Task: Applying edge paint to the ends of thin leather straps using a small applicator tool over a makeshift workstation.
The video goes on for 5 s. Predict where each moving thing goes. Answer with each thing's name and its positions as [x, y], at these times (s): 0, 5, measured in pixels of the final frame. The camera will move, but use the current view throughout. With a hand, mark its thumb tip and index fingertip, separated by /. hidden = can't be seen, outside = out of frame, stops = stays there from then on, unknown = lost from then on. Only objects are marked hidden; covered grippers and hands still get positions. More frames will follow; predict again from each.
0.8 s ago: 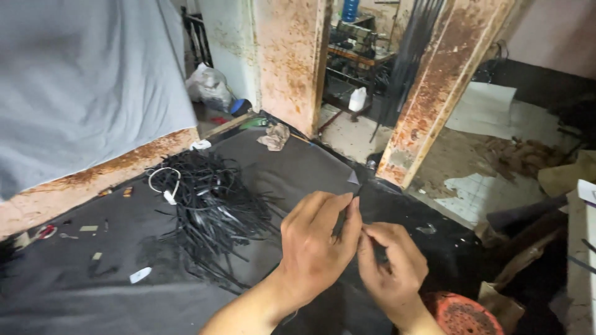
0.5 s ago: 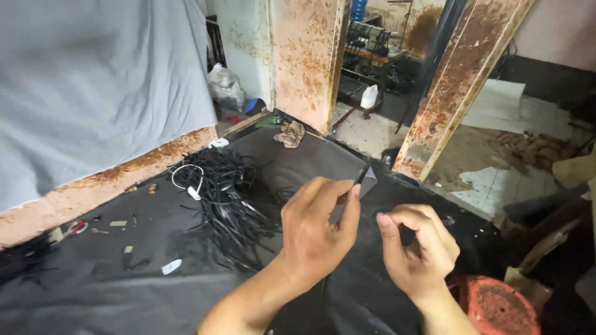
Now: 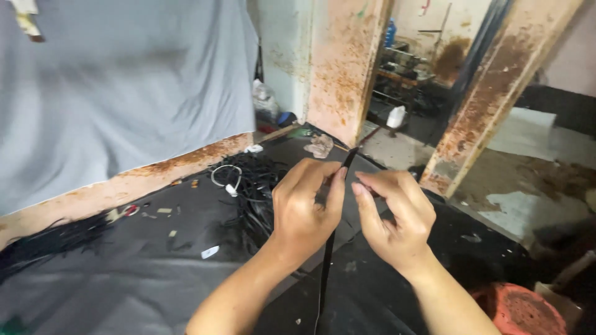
thin black leather strap: [330, 247] [379, 19]
left hand: [343, 168]/[342, 167] [369, 54]/[369, 52]

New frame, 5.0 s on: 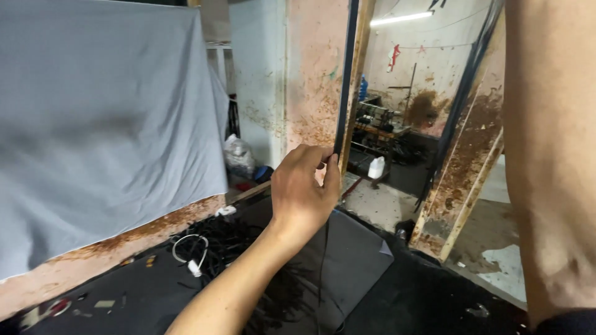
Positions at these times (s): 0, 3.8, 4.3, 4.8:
thin black leather strap: [343, 112] [463, 69] [457, 90] hidden
left hand: [332, 159]/[332, 156] [462, 79]/[458, 75] [469, 144]/[469, 141] [457, 213]/[463, 213]

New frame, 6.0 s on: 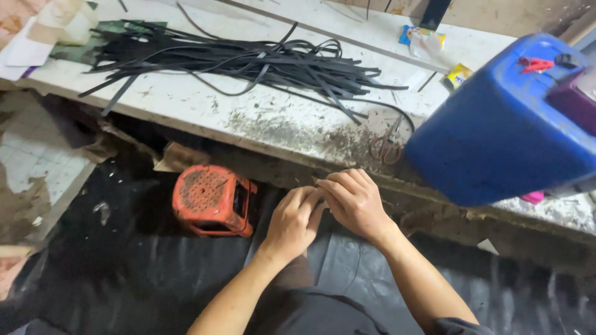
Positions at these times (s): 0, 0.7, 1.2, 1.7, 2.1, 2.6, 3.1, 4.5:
thin black leather strap: hidden hidden hidden [345, 75] [360, 30] outside outside outside
left hand: [324, 203]/[323, 194] [336, 82]/[337, 81] [339, 74]/[338, 75] [337, 77]/[337, 76] [351, 12]/[359, 16] outside outside outside
right hand: [321, 188]/[320, 186] [338, 74]/[338, 73] [344, 70]/[343, 68] [370, 54]/[368, 47] [377, 47]/[376, 43] [502, 27]/[500, 28] outside outside

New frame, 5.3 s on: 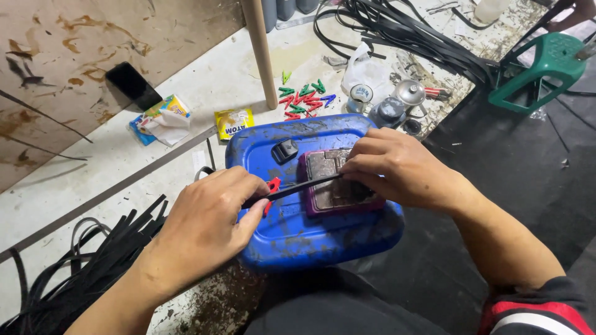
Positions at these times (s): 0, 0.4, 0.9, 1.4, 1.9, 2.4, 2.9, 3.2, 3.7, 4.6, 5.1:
thin black leather strap: [296, 188] [327, 181] [241, 175] [245, 173] [241, 180] [245, 187] [371, 171] [366, 174] [372, 172] [368, 173] [358, 174]
left hand: [264, 205]/[264, 197] [311, 191]/[310, 184] [338, 179]/[330, 182] [346, 177]/[341, 179] [347, 179]/[346, 180] stops
right hand: [346, 175]/[345, 174] [366, 173]/[362, 172] [372, 168]/[367, 170] [369, 163]/[366, 167] [373, 165]/[368, 170] [387, 165]/[382, 170] [400, 169]/[397, 169] [383, 173]/[379, 171] [399, 169]/[400, 168] [387, 173]/[387, 169] [368, 171]/[366, 173]

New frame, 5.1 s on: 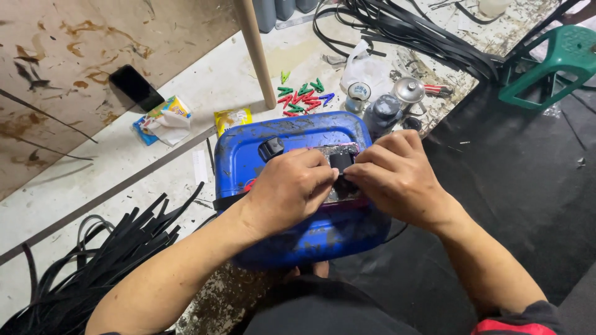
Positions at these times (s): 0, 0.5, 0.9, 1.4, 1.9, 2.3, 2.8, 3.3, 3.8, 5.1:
thin black leather strap: [341, 174] [350, 174] [351, 175] [359, 174] [354, 173] [356, 172] [348, 175] [351, 175] [360, 173] [351, 173]
right hand: [350, 171]/[349, 173] [364, 172]/[366, 173] [363, 173]/[367, 174] [382, 174]/[386, 175] [367, 174]/[370, 169] [371, 175]/[377, 168] [355, 174]/[358, 173] [361, 173]/[367, 175] [382, 172]/[389, 171] [362, 177]/[366, 170]

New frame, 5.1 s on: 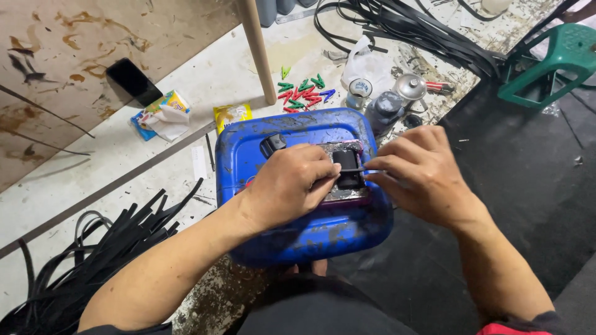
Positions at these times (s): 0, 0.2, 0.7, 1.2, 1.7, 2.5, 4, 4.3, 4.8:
thin black leather strap: [354, 170] [360, 170] [359, 171] [376, 171] [413, 223] [440, 235] [455, 301] outside outside
left hand: [337, 177]/[335, 175] [339, 175]/[333, 175] [329, 176]/[322, 180] [344, 183]/[340, 184] [357, 175]/[363, 178] [361, 174]/[358, 175] [383, 256]/[380, 248] [418, 327]/[401, 317] outside
right hand: [365, 174]/[369, 168] [373, 169]/[380, 170] [372, 166]/[376, 168] [389, 164]/[394, 171] [411, 166]/[416, 171] [429, 159]/[446, 180] [449, 204]/[474, 244] [386, 284]/[411, 293] outside

